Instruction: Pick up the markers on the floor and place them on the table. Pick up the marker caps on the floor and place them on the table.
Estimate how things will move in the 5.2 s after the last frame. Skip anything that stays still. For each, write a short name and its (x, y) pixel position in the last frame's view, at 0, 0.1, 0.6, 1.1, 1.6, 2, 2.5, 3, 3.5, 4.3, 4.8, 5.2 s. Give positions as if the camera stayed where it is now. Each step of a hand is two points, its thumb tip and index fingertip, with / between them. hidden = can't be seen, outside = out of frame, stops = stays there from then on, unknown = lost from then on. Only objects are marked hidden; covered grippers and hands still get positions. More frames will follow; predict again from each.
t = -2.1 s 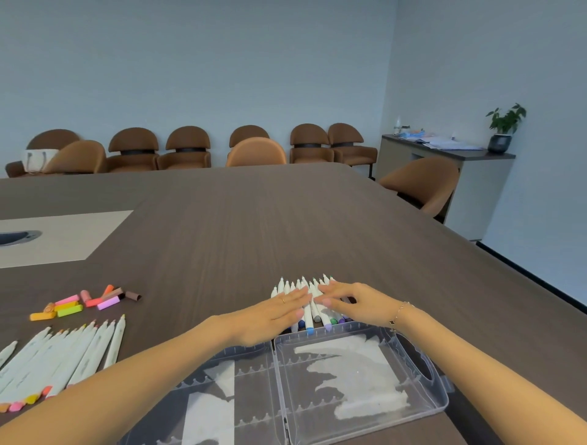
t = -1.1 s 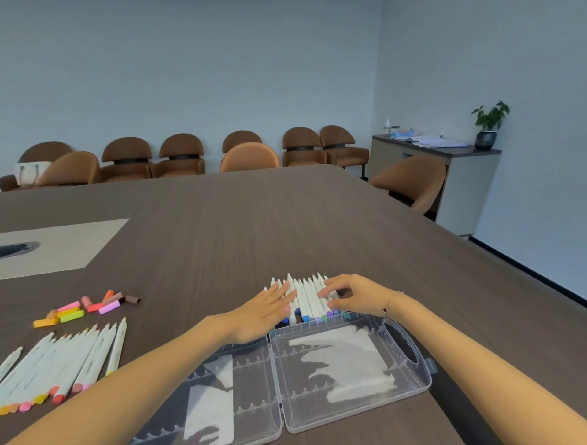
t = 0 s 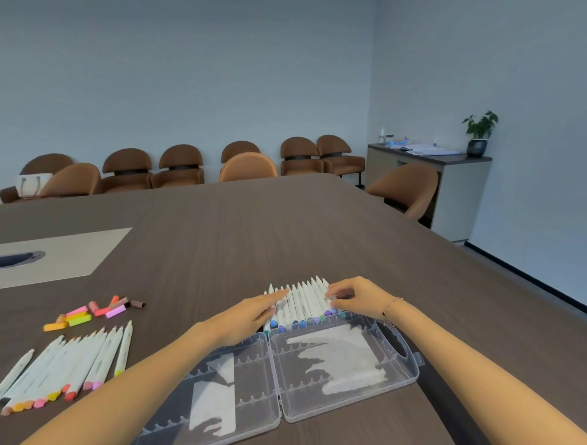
bunch of white markers with cool-colored ends: (299, 305) (299, 306) (308, 326) hidden hidden hidden hidden hidden hidden hidden hidden hidden
left hand: (278, 310)/(289, 291) (276, 307)/(289, 282) (362, 293)/(379, 281) outside outside outside outside outside outside outside outside outside
right hand: (330, 302)/(323, 298) (331, 302)/(325, 299) (415, 306)/(405, 302) unknown

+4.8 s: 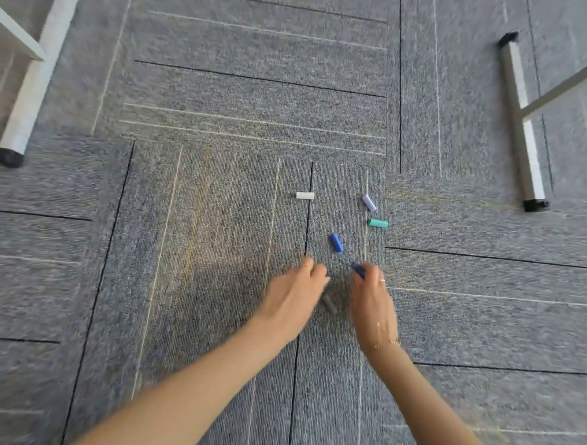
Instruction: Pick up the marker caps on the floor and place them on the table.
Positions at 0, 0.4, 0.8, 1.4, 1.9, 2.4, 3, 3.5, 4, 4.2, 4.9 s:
green marker cap: hidden hidden hidden (217, 256) (231, 245) hidden hidden hidden hidden hidden hidden
sky blue marker cap: hidden hidden hidden (216, 244) (238, 232) hidden hidden hidden hidden hidden hidden
white marker cap: (305, 195) (305, 195) (305, 195) (305, 195) (305, 195) (309, 194) (294, 223) (241, 242) (247, 249) (310, 231) (298, 250)
lavender marker cap: (369, 203) (369, 203) (369, 203) (369, 203) (369, 203) (361, 206) (355, 210) (320, 247) (306, 248) (306, 248) hidden
navy blue marker cap: (359, 270) (322, 230) (303, 229) hidden hidden hidden hidden hidden hidden hidden hidden
teal marker cap: hidden hidden hidden (228, 232) (229, 233) hidden hidden (234, 254) (240, 265) (242, 264) (250, 260)
gray marker cap: (329, 304) (314, 299) (299, 295) (215, 233) (235, 224) hidden hidden hidden hidden hidden hidden
left hand: (325, 273)/(314, 264) (335, 328)/(319, 303) (310, 291)/(309, 295) (226, 216)/(233, 224) (245, 202)/(251, 222) (306, 188)/(297, 171) (288, 234)/(287, 226) (245, 255)/(240, 260) (250, 262)/(245, 265) (302, 237)/(298, 234) (286, 255)/(286, 251)
right hand: (358, 273)/(357, 268) (321, 235)/(323, 229) (340, 236)/(336, 231) (306, 246)/(292, 228) (381, 205)/(388, 198) (356, 213)/(374, 212) (354, 212)/(365, 217) (321, 254)/(331, 257) (328, 248)/(330, 247) (341, 252)/(344, 249) (339, 278)/(338, 263)

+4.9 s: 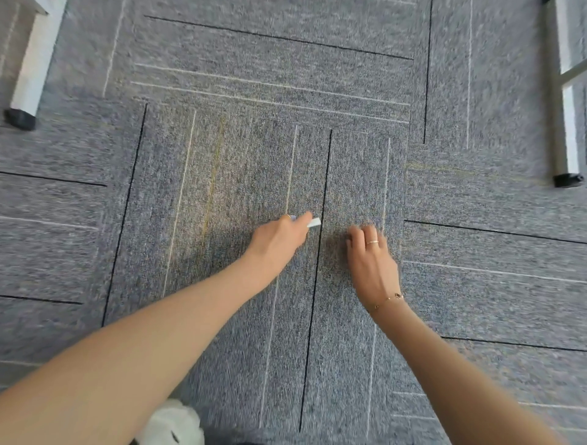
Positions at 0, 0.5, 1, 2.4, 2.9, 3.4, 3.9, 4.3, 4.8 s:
white marker cap: (314, 222) (282, 217) (258, 205) (126, 210) (127, 222) (42, 89) hidden hidden hidden
royal blue marker cap: hidden hidden (353, 217) (222, 257) hidden hidden hidden hidden hidden
teal marker cap: (265, 230) (271, 228) (242, 220) (120, 233) (116, 246) (48, 160) hidden hidden hidden
left hand: (302, 226)/(301, 222) (284, 226)/(282, 232) (260, 213)/(262, 220) (134, 212)/(144, 223) (137, 229)/(142, 242) (85, 151)/(34, 221) unknown
right hand: (355, 251)/(354, 236) (358, 255)/(352, 231) (339, 210)/(337, 203) (216, 277)/(203, 249) (261, 269)/(261, 245) unknown

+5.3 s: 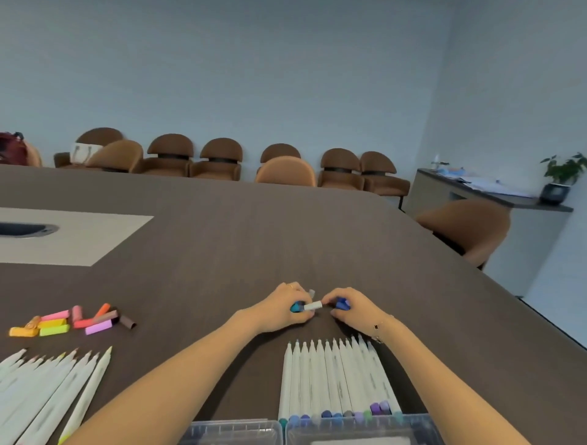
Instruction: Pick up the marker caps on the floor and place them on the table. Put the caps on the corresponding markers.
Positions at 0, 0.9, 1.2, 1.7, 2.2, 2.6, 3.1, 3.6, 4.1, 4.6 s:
white marker cap: (313, 306) (322, 317) stops
royal blue marker cap: (342, 305) (355, 314) hidden hidden hidden hidden hidden hidden hidden hidden
teal marker cap: (296, 307) (288, 320) stops
dark brown marker cap: (127, 321) (127, 321) (127, 321) (127, 321) (127, 321) (127, 321) (127, 321) (122, 321) (36, 311) (4, 318)
left hand: (314, 315)/(312, 318) (264, 298)/(277, 294) (154, 330)/(170, 329) outside outside outside outside outside outside outside
right hand: (333, 311)/(320, 304) (350, 293)/(336, 289) (310, 296)/(297, 299) (183, 368)/(165, 376) (103, 319)/(94, 323) (135, 319)/(128, 323) (143, 327)/(138, 328) (122, 320)/(132, 314) (39, 300)/(41, 296) (9, 310)/(5, 308)

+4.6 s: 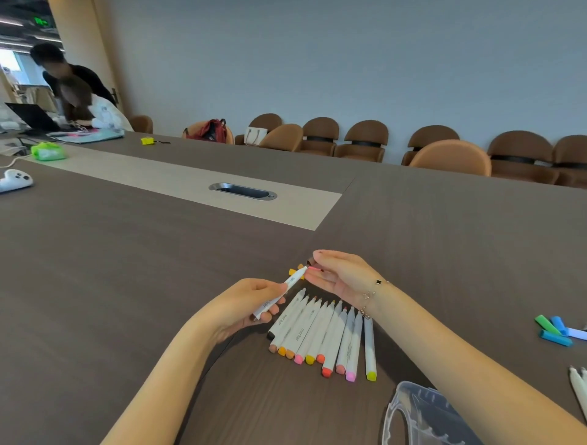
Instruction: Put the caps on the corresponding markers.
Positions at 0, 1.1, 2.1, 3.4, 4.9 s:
white marker with dark brown end: (280, 293) (275, 300) hidden (277, 313) (277, 313)
white marker with black end: (286, 314) (286, 314) (289, 285) (287, 281) (290, 314)
dark brown marker cap: (313, 262) (285, 284) hidden hidden (288, 286)
black marker cap: hidden hidden (361, 279) (312, 257) (306, 281)
left hand: (288, 287)/(289, 300) (291, 301)/(282, 302) (290, 289)/(286, 297) (285, 278)/(290, 285) (288, 298)/(285, 294)
right hand: (312, 257)/(307, 254) (351, 262)/(345, 267) (363, 282)/(356, 276) (316, 253)/(311, 252) (303, 267)/(301, 270)

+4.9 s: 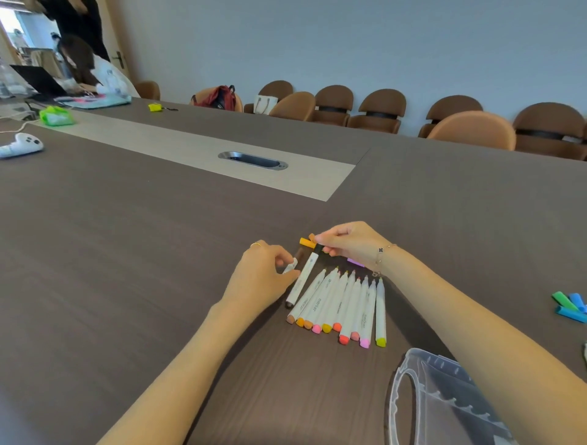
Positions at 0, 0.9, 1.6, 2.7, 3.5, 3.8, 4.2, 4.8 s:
white marker with black end: (302, 280) (278, 296) stops
white marker with tan end: (306, 295) (306, 295) (311, 284) (302, 262) (306, 264) (307, 266) (301, 263) (307, 275)
black marker cap: (318, 249) (310, 258) stops
tan marker cap: (368, 255) (368, 255) (368, 255) (358, 240) (345, 230) (342, 235) (326, 236) (322, 266)
left hand: (299, 265)/(296, 262) (290, 264)/(291, 273) (306, 286)/(301, 289) (306, 260)/(311, 264) (308, 262)/(314, 266) (310, 264)/(315, 268) (305, 256)/(310, 257) (304, 271)/(294, 278)
right hand: (315, 235)/(312, 238) (369, 242)/(365, 247) (363, 238)/(357, 238) (358, 235)/(353, 232) (347, 222)/(340, 227) (342, 223)/(333, 232) (322, 219)/(319, 237) (362, 205)/(348, 209)

